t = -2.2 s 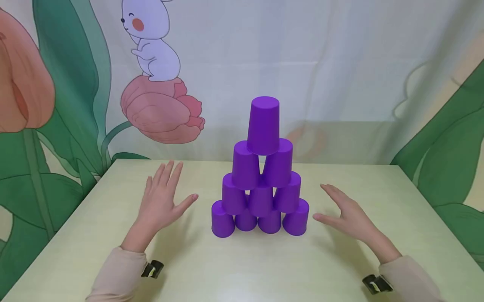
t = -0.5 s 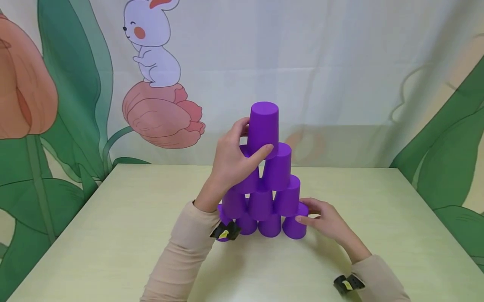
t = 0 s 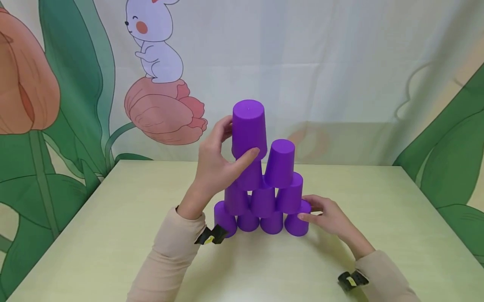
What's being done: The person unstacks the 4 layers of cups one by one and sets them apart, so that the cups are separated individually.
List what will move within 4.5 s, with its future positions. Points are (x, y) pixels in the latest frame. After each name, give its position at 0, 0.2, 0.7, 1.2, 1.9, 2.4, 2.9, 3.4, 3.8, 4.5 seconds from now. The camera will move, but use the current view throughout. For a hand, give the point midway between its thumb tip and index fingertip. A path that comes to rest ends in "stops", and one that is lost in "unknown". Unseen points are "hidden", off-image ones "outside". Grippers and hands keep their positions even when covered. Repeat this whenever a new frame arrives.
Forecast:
purple plastic cup: (249, 130) (232, 135) (193, 155) (186, 178) (191, 183) (191, 182) (193, 188) stops
left hand: (247, 134) (234, 140) (199, 157) (193, 175) (196, 180) (196, 179) (196, 183) (194, 181) (193, 171) (219, 162)

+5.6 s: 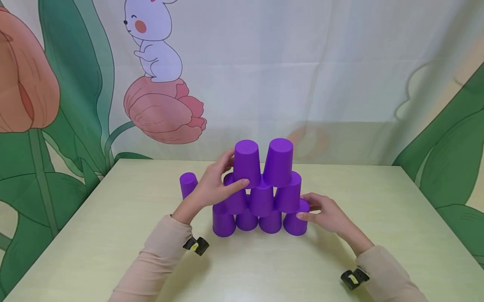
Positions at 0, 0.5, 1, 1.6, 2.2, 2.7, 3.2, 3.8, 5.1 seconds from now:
purple plastic cup: (247, 164) (243, 163) (226, 161) (199, 163) (173, 166) (163, 170) (165, 177) (166, 186) (168, 191)
left hand: (245, 164) (243, 165) (227, 164) (202, 166) (179, 168) (170, 169) (171, 176) (173, 184) (170, 171)

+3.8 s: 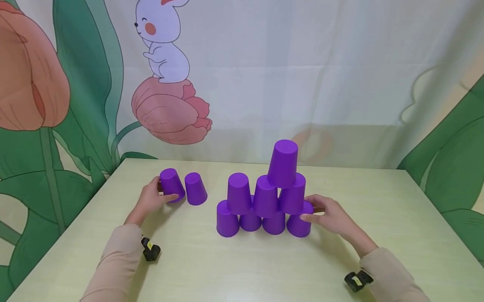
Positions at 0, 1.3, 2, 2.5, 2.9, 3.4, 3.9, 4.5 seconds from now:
left hand: (178, 184) (175, 171) (199, 160) (228, 158) (251, 161) (272, 159) (281, 158) (276, 159)

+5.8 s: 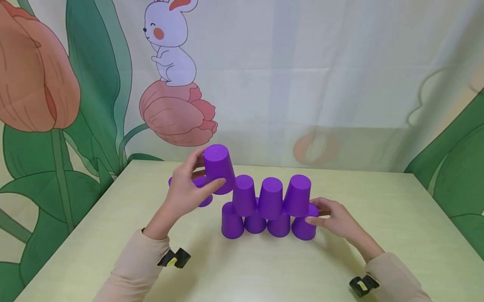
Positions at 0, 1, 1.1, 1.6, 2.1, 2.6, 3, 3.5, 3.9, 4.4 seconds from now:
purple plastic cup: (219, 169) (173, 167) (170, 168) (159, 172) (153, 178) (154, 187) (158, 193) stops
left hand: (221, 163) (177, 161) (175, 161) (165, 165) (158, 170) (160, 179) (164, 185) (161, 180) (163, 171) (184, 169)

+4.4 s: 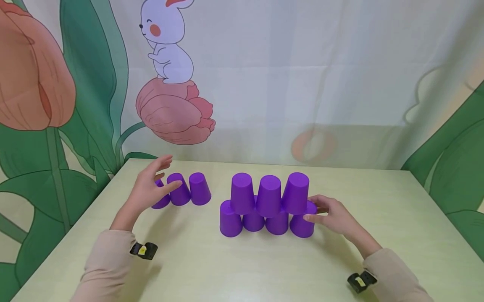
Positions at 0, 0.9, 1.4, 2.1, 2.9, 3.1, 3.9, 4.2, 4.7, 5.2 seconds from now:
purple plastic cup: (243, 193) (243, 193) (243, 193) (239, 192) (214, 185) (205, 188) (192, 200) (190, 203) stops
left hand: (182, 168) (224, 180) (240, 183) (242, 181) (216, 175) (209, 178) (195, 190) (194, 193) (192, 194) (190, 187)

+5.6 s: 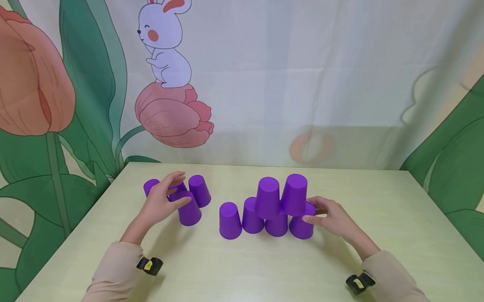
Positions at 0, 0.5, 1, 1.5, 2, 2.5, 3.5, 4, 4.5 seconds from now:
purple plastic cup: (268, 198) (268, 198) (268, 198) (268, 198) (268, 199) (267, 198) (240, 195) (212, 190) (181, 189)
left hand: (192, 183) (210, 180) (236, 181) (256, 184) (267, 185) (268, 185) (240, 182) (212, 178) (183, 178)

